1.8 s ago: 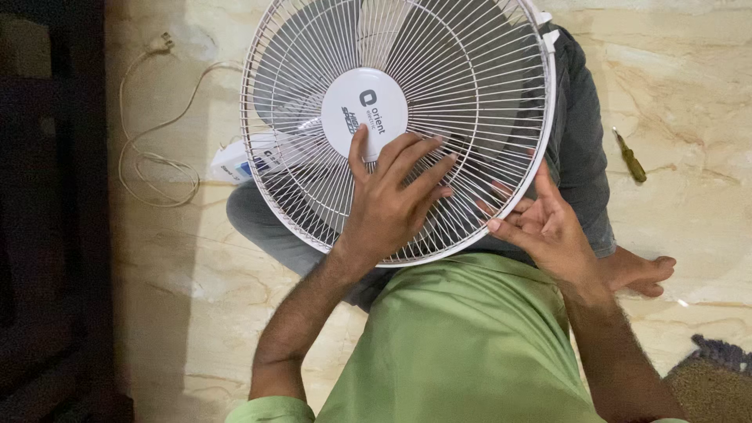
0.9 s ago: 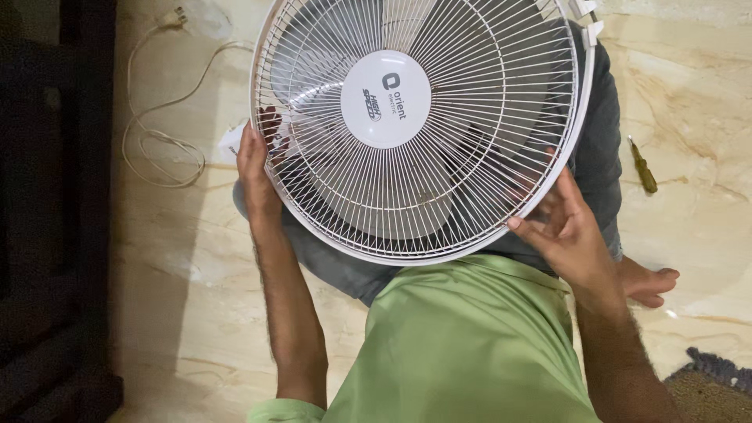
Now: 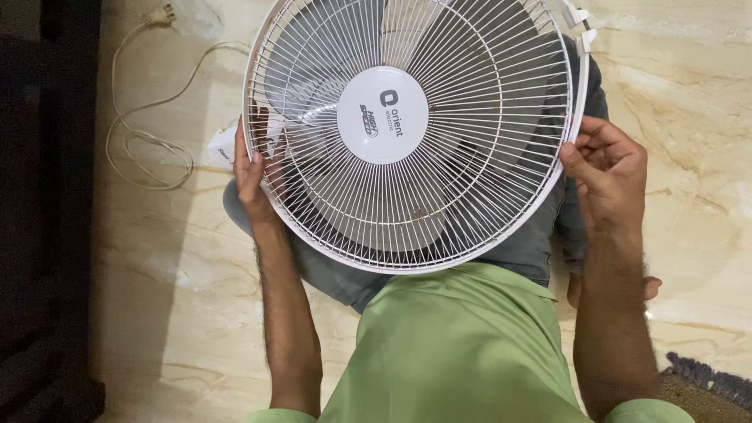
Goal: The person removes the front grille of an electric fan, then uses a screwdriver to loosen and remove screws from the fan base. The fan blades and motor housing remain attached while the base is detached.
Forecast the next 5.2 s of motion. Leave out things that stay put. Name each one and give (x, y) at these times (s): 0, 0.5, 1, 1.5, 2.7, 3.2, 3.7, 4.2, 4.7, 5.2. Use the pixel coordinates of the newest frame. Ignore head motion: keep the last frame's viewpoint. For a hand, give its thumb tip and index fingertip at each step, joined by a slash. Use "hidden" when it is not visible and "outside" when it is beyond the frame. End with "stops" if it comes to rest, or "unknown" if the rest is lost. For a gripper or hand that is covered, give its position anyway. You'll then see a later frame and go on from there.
white front fan grille: (390, 114) (392, 114) (400, 121) (392, 131) (395, 135) (393, 134) (390, 140) (393, 142) (392, 140) (391, 135)
fan body with grey blades: (390, 127) (392, 129) (400, 132) (395, 138) (395, 142) (393, 142) (390, 147) (393, 149) (392, 149) (390, 143)
white plastic grille ring: (414, 103) (415, 106) (421, 106) (413, 106) (415, 110) (410, 112) (407, 119) (408, 120) (414, 123) (399, 112)
left hand: (257, 153)/(247, 111) (257, 151)/(249, 108) (272, 154)/(250, 110) (248, 153)/(248, 113) (247, 147)/(244, 118) (249, 145)/(236, 122) (245, 140)/(238, 119) (255, 144)/(245, 120) (249, 146)/(242, 123) (244, 149)/(242, 125)
right hand: (561, 144)/(566, 118) (562, 141)/(577, 110) (572, 149)/(584, 119) (557, 156)/(569, 122) (556, 160)/(564, 125) (558, 165)/(563, 127) (552, 175)/(557, 135) (549, 178)/(554, 139) (570, 99)/(574, 75) outside

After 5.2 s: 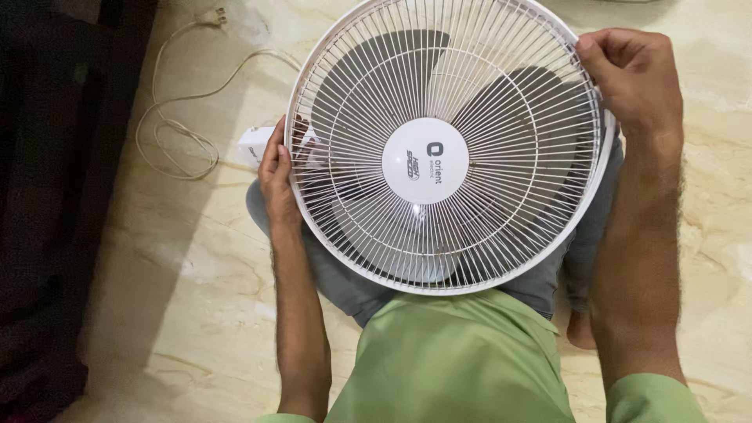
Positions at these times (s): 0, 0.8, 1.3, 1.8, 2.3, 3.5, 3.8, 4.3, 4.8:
white front fan grille: (430, 157) (439, 150) (439, 150) (456, 137) (466, 144) (448, 136) (457, 138) (451, 144) (443, 154)
fan body with grey blades: (429, 166) (438, 162) (438, 162) (455, 149) (469, 155) (426, 148) (419, 142) (418, 147) (412, 150)
white plastic grille ring: (450, 141) (450, 116) (645, 131) outside (745, 100) stops
left hand: (284, 144)/(284, 120) (274, 152)/(261, 110) (443, 135)/(427, 61) (455, 145)/(457, 101) (440, 155)/(444, 116) (318, 155)/(281, 130) (336, 155)/(301, 131) (323, 162)/(296, 138) (312, 162)/(296, 142)
right hand: (583, 45)/(572, 47) (637, 92)/(635, 72) outside outside outside (584, 145)/(614, 106) (617, 141)/(618, 121) (635, 133)/(611, 122) (616, 133)/(596, 129)

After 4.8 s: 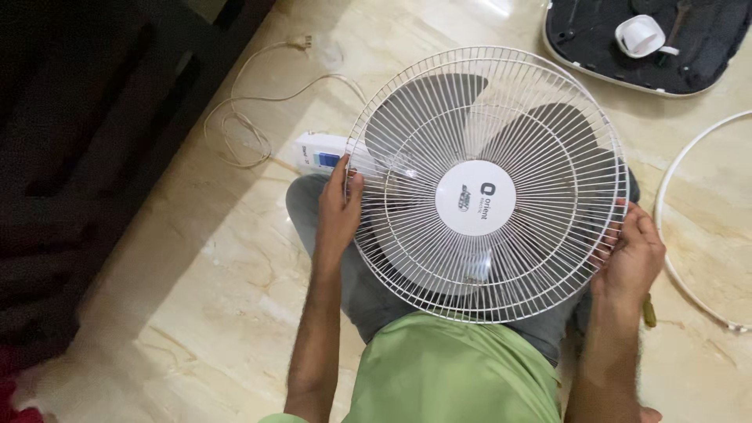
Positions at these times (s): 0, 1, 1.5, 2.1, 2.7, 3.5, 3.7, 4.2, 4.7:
white front fan grille: (478, 194) (589, 198) (674, 202) (570, 162) outside outside outside outside outside
fan body with grey blades: (450, 184) (467, 179) (461, 179) (465, 176) (458, 165) (451, 158) (453, 167) (453, 176) (432, 159)
left hand: (359, 175)/(347, 154) (372, 154)/(374, 121) (349, 172)/(344, 160) (351, 166)/(350, 152) (351, 146)/(359, 140) (352, 149)/(358, 147) (353, 151)/(359, 150) (354, 155)/(360, 157) (344, 143)/(352, 144)
right hand: (634, 210)/(617, 203) outside/(741, 235) (734, 247)/(721, 233) (690, 242)/(678, 229) outside outside outside outside outside

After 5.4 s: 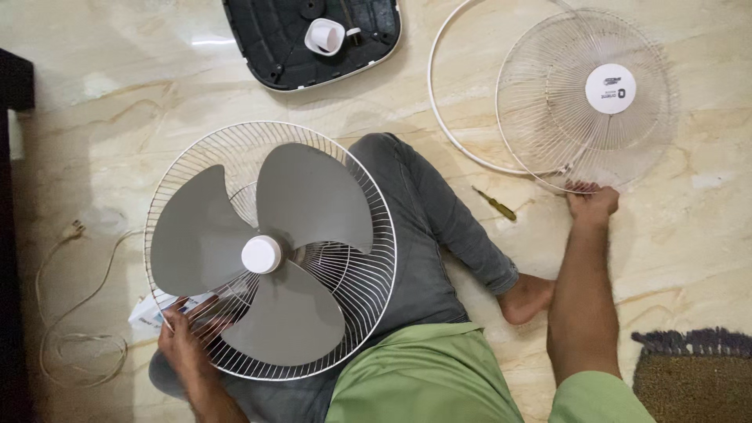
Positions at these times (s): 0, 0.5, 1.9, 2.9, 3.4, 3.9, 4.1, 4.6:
white front fan grille: (595, 99) (581, 141) stops
fan body with grey blades: (262, 255) (282, 253) (311, 244) (323, 229) (281, 227) (264, 244) (250, 242) (172, 227)
left hand: (164, 308)/(182, 301) (174, 310)/(195, 297) (205, 317)/(168, 303) (258, 271)/(242, 249) (234, 285)/(206, 275) (202, 297)/(188, 297) (185, 297)/(184, 301) (191, 301)/(166, 308)
right hand: (608, 181)/(596, 176) (614, 155)/(623, 152) (391, 158)/(365, 165) (404, 145)/(374, 164) (355, 122)/(320, 147) (353, 173)/(348, 169) (336, 192)/(335, 168) (231, 144)/(230, 117)

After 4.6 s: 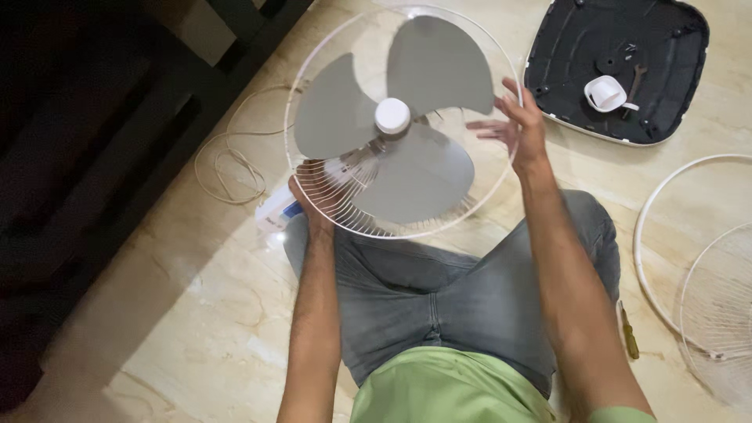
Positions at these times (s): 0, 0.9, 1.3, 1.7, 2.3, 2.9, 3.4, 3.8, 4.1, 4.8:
fan body with grey blades: (392, 119) (346, 100) (314, 89) (318, 87) (301, 74) (296, 74) (299, 67) (303, 73) (295, 73) (290, 77)
black square fan base: (617, 67) (617, 67) (617, 67) (617, 67) (617, 67) (617, 67) (613, 79) (561, 122) (516, 164) (473, 184)
left hand: (341, 179)/(324, 170) (314, 162)/(284, 151) (283, 156)/(263, 141) (278, 159)/(246, 147) (332, 188)/(346, 170) (331, 179)/(341, 171) (330, 179)/(342, 168) (337, 181)/(352, 172) (333, 181)/(340, 170) (320, 186)/(340, 183)
right hand: (508, 97)/(505, 78) (446, 124)/(465, 70) (418, 115)/(436, 59) (415, 109)/(438, 65) (406, 97)/(425, 62) (555, 110)/(548, 121) (543, 132)/(546, 133) (504, 167)/(508, 168) (468, 208)/(471, 209) (437, 240)/(431, 251)

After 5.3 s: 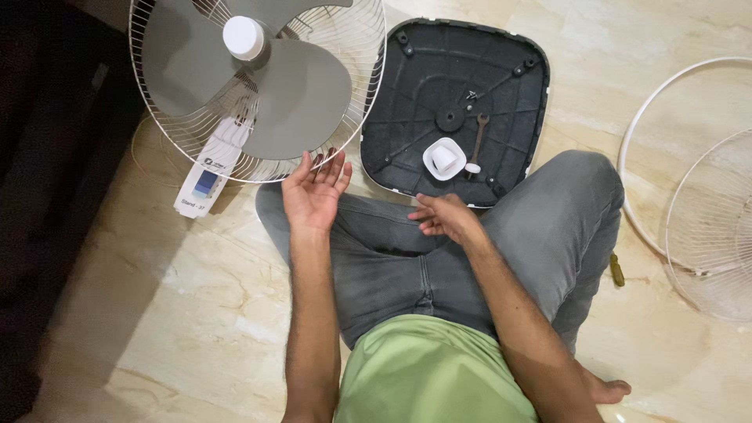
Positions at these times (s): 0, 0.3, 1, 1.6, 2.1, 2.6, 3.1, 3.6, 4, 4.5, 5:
white square plastic collar: (444, 159) (448, 156) (559, 100) (596, 113) stops
small metal screws: (471, 96) (471, 96) (471, 96) (471, 96) (477, 95) (493, 94) (497, 99) hidden hidden hidden hidden
small white knob bolt: (472, 169) (472, 169) (472, 169) (472, 169) (472, 169) (472, 169) (472, 169) (472, 169) (475, 156) (478, 140) (498, 112)
small rusty wrench: (478, 140) (478, 140) (478, 140) (478, 140) (478, 140) (478, 140) (478, 140) (478, 140) (478, 140) (484, 118) (492, 97)
left hand: (305, 157)/(320, 153) (322, 156)/(332, 151) (369, 161)/(356, 138) (373, 166)/(360, 142) stops
right hand: (420, 195)/(418, 209) (445, 177)/(455, 161) (537, 121)/(579, 76) (519, 101)/(531, 73) (487, 110)/(469, 98) (491, 98)/(490, 93) (502, 96)/(489, 96) (467, 148)/(493, 161) (469, 160)/(484, 159) (472, 143)/(490, 144) (509, 88)/(506, 105)

